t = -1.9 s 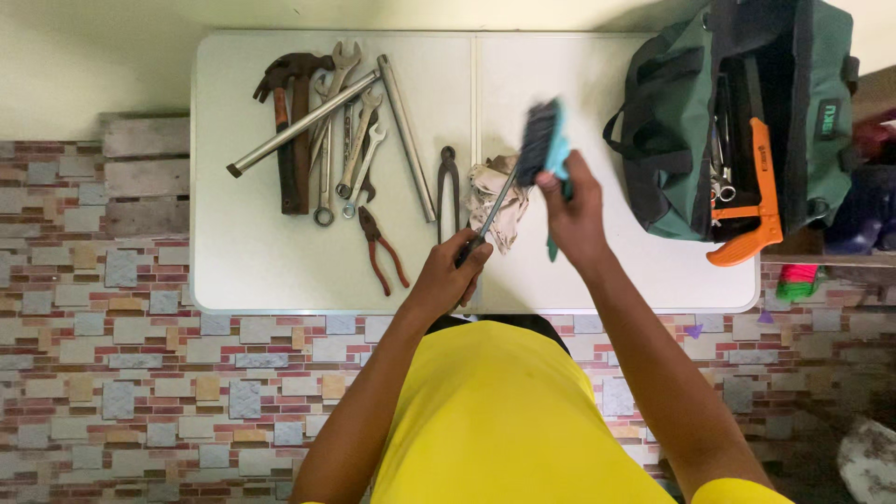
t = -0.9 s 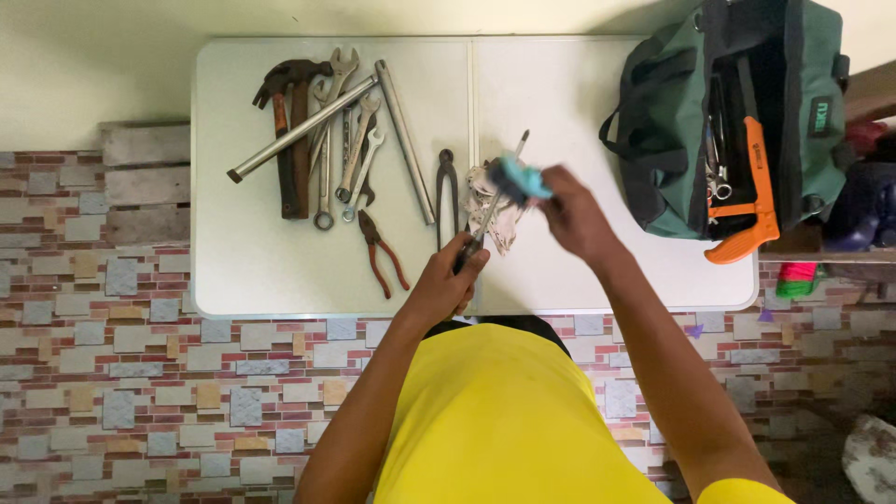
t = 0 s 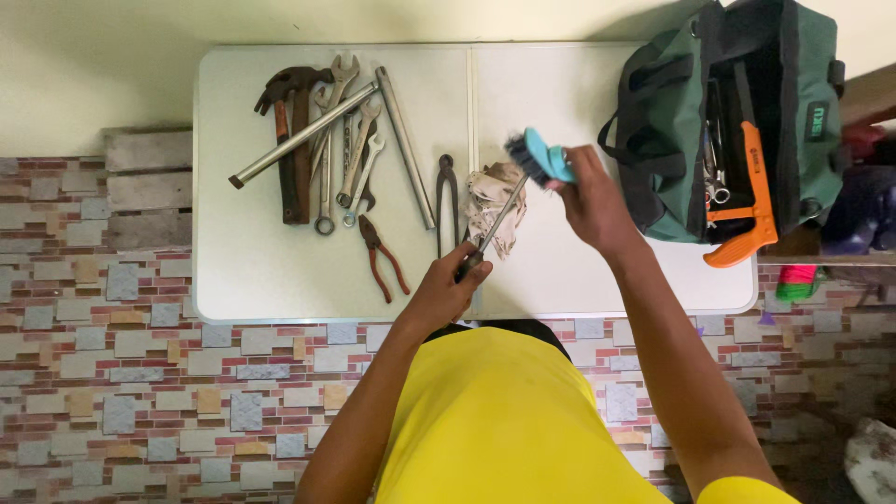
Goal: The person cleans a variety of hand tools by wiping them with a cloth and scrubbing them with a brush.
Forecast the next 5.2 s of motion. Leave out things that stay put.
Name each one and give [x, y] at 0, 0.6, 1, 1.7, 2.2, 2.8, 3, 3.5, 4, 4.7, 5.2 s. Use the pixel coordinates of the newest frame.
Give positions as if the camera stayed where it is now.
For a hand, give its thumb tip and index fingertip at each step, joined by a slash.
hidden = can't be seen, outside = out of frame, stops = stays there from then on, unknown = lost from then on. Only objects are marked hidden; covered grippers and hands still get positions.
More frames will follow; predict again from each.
long screwdriver with dark handle: [491, 230] [487, 224] [481, 216] [484, 214] [485, 227] [485, 227] [492, 230] [493, 224] [487, 208] [493, 219] [492, 218]
turquoise scrub brush: [542, 160] [550, 178] [525, 204] [569, 156] [547, 175] [550, 178] [526, 183] [526, 195] [525, 208] [550, 187] [540, 190]
left hand: [490, 266]/[485, 262] [485, 261]/[478, 261] [481, 252]/[478, 257] [469, 247]/[475, 267] [477, 255]/[477, 269] [473, 248]/[489, 262] [478, 254]/[484, 272] [485, 259]/[487, 256] [476, 251]/[480, 253] [486, 251]/[485, 264] [486, 256]/[485, 256]
right hand: [550, 183]/[559, 150] [556, 198]/[567, 173] [536, 224]/[541, 198] [569, 175]/[584, 154] [556, 197]/[568, 173] [556, 200]/[573, 175] [533, 204]/[546, 179] [533, 213]/[541, 190] [529, 225]/[541, 206] [546, 203]/[559, 193] [539, 210]/[552, 189]

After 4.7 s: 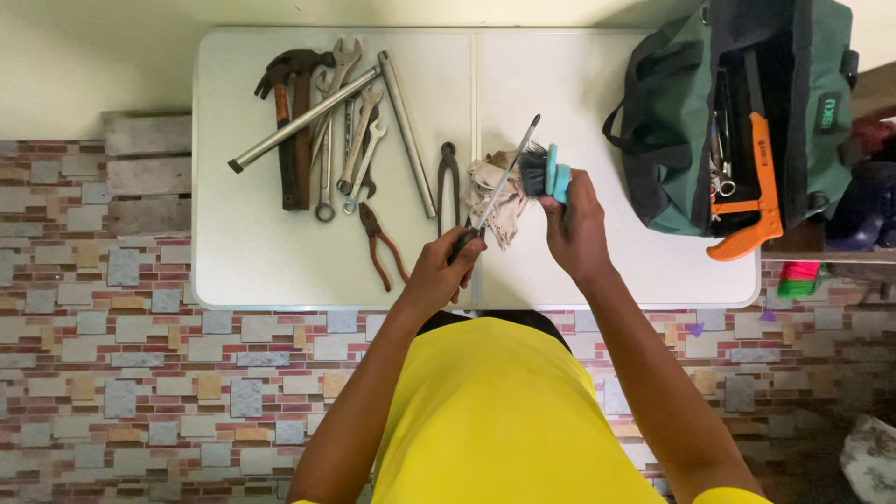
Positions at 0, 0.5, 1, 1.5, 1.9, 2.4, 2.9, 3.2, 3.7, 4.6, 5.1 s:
long screwdriver with dark handle: [489, 209] [488, 208] [490, 213] [482, 209] [483, 204] [483, 199] [481, 200] [492, 193] [482, 190] [488, 192] [466, 187]
turquoise scrub brush: [546, 175] [536, 179] [514, 188] [505, 201] [504, 196] [502, 199] [515, 209] [494, 214] [508, 218] stops
left hand: [481, 241]/[481, 254] [481, 246]/[481, 246] [486, 249]/[481, 256] [479, 244]/[475, 260] [477, 238]/[475, 248] [479, 238]/[476, 246] [478, 234]/[474, 238] [483, 232]/[477, 249] [483, 238]/[470, 232] [462, 232]/[467, 234] [453, 225]/[467, 230]
right hand: [542, 192]/[555, 181] [535, 199]/[548, 177] [518, 208]/[528, 182] [517, 221]/[526, 193] [513, 219]/[525, 192] [507, 222]/[520, 195] [521, 225]/[528, 199] [508, 231]/[510, 203] [517, 232]/[520, 206] [506, 237]/[506, 211] [514, 231]/[518, 204]

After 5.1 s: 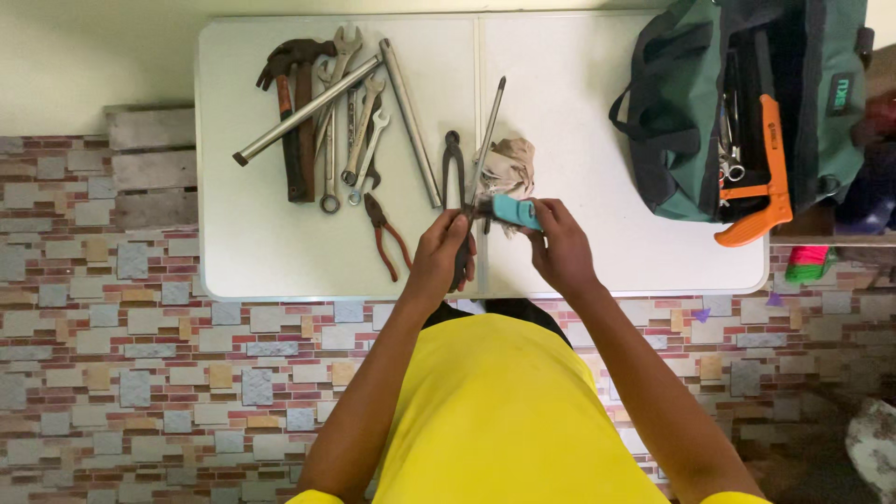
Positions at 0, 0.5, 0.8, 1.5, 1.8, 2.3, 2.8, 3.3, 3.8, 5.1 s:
long screwdriver with dark handle: [475, 181] [492, 192] [495, 191] [495, 197] [495, 200] [492, 189] [484, 212] [486, 225] [489, 232] [485, 239]
turquoise scrub brush: [511, 211] [526, 196] [508, 216] [522, 204] [543, 180] [520, 204] [510, 213] [490, 225] [524, 207] [560, 172]
left hand: [461, 219]/[476, 224] [473, 232]/[486, 225] [474, 231]/[486, 223] [471, 232]/[484, 230] [482, 233]/[484, 240] [493, 242]/[480, 241] [480, 241]/[487, 246] [488, 237]/[501, 253] [495, 241]/[489, 264] [489, 240]/[485, 261]
right hand: [524, 225]/[528, 197] [535, 211]/[538, 187] [517, 225]/[516, 198] [527, 220]/[534, 196] [549, 202]/[563, 178] [527, 221]/[539, 193] [519, 228]/[526, 199] [516, 237]/[516, 208] [538, 216]/[543, 189] [570, 186]/[583, 165]

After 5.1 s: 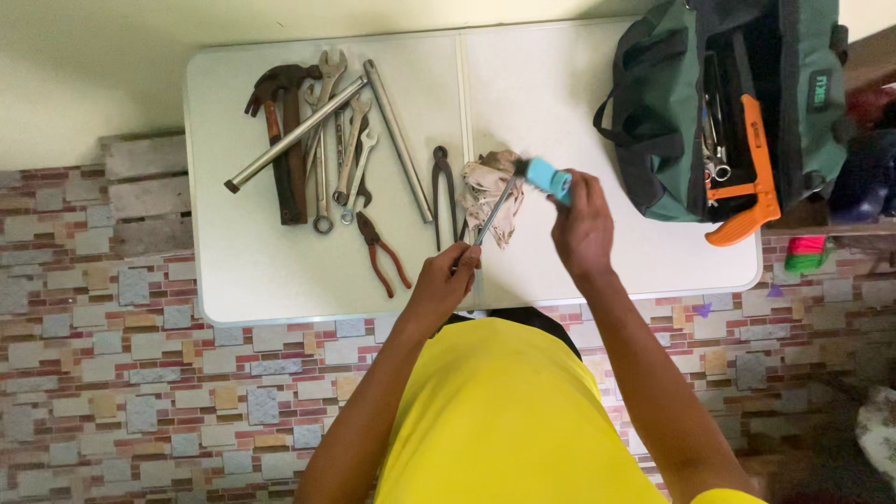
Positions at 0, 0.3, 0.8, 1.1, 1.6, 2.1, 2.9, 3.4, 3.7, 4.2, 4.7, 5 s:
long screwdriver with dark handle: [475, 248] [474, 253] [467, 252] [462, 249] [457, 250] [457, 251] [456, 256] [453, 255] [455, 258] [455, 253] [437, 251] [438, 241]
turquoise scrub brush: [545, 178] [532, 188] [514, 189] [537, 177] [528, 169] [512, 179] [546, 183] [545, 174] [542, 187] [546, 178] [549, 184] [557, 191]
left hand: [479, 249]/[477, 269] [481, 255]/[482, 267] [473, 249]/[478, 265] [468, 251]/[467, 258] [463, 253]/[468, 263] [465, 251]/[464, 260] [468, 255]/[460, 256] [464, 254]/[464, 264] [464, 256]/[469, 270] [459, 251]/[463, 270] [451, 238]/[456, 252] [450, 239]/[454, 242]
right hand: [555, 191]/[567, 170] [545, 205]/[551, 179] [532, 206]/[537, 182] [549, 198]/[557, 173] [539, 190]/[543, 166] [529, 202]/[531, 176] [553, 201]/[566, 175] [552, 195]/[563, 170] [554, 202]/[560, 179] [553, 199]/[564, 176] [552, 207]/[565, 192] [559, 213]/[570, 203]

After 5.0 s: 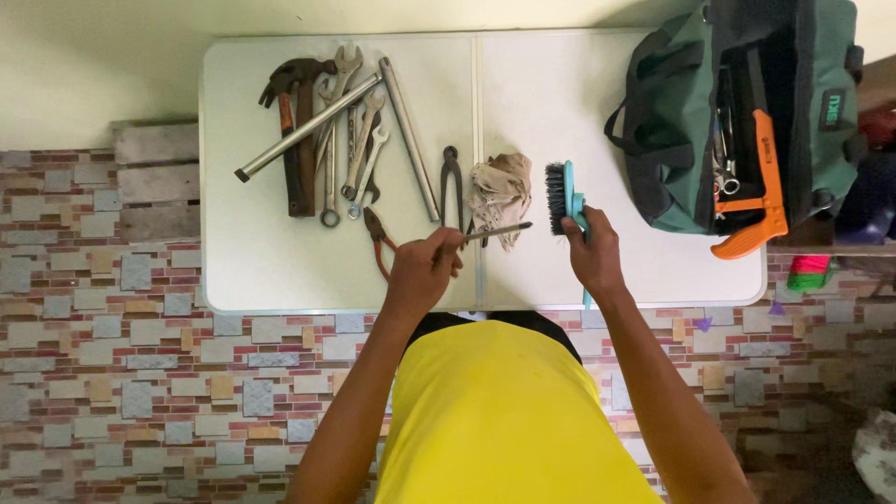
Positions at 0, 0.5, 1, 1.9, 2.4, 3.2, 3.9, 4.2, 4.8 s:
long screwdriver with dark handle: [445, 242] [460, 235] [467, 233] [470, 232] [466, 229] [471, 238] [472, 243] [476, 244] [480, 243]
turquoise scrub brush: [564, 197] [475, 226] [508, 195] [528, 195] [525, 205] [518, 196] [577, 170] [581, 169] [511, 249]
left hand: [458, 241]/[461, 244] [465, 239]/[472, 251] [471, 240]/[471, 245] [468, 237]/[481, 256] [463, 233]/[474, 256] [472, 245]/[472, 256] [471, 251]/[470, 264] [477, 250]/[473, 262] [476, 250]/[478, 249]
right hand: [565, 219]/[577, 210] [496, 248]/[499, 219] [525, 213]/[531, 188] [543, 212]/[552, 185] [535, 221]/[545, 196] [536, 214]/[541, 188] [576, 198]/[593, 180] [575, 192]/[590, 179] [528, 249]/[533, 222]

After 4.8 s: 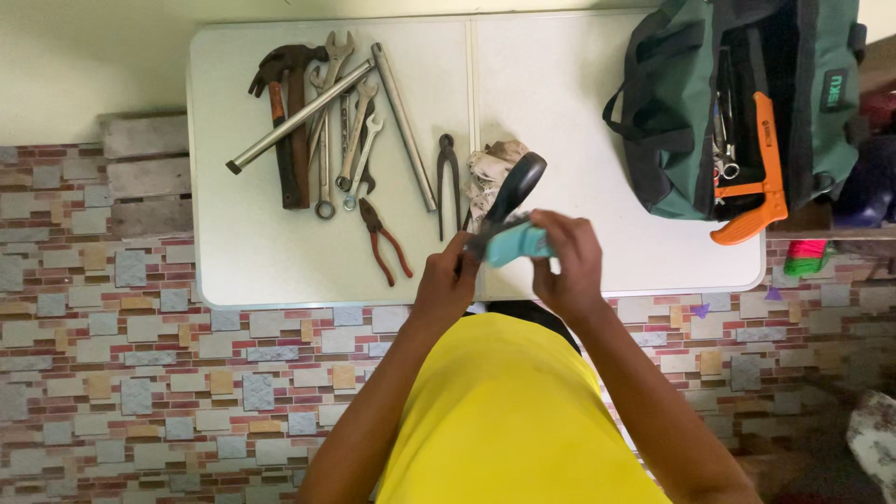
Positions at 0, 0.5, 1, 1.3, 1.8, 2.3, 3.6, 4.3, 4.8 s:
long screwdriver with dark handle: [480, 237] [470, 231] [472, 228] [469, 225] [468, 224] [465, 222] [467, 227] [471, 229] [478, 234]
turquoise scrub brush: [512, 244] [542, 224] [541, 214] [518, 215] [534, 200] [547, 190] [509, 215] [496, 205] [526, 180]
left hand: [477, 244]/[479, 242] [468, 239]/[473, 258] [465, 241]/[483, 253] [471, 238]/[481, 253] [465, 233]/[471, 253] [457, 228]/[469, 250] [458, 225]/[476, 254] [472, 226]/[475, 249] [472, 233]/[483, 260]
right hand: [530, 243]/[535, 215] [553, 234]/[560, 212] [544, 228]/[556, 202] [533, 225]/[535, 197] [542, 219]/[551, 192] [549, 212]/[565, 186] [526, 224]/[525, 200] [508, 236]/[520, 206] [528, 209]/[546, 177]

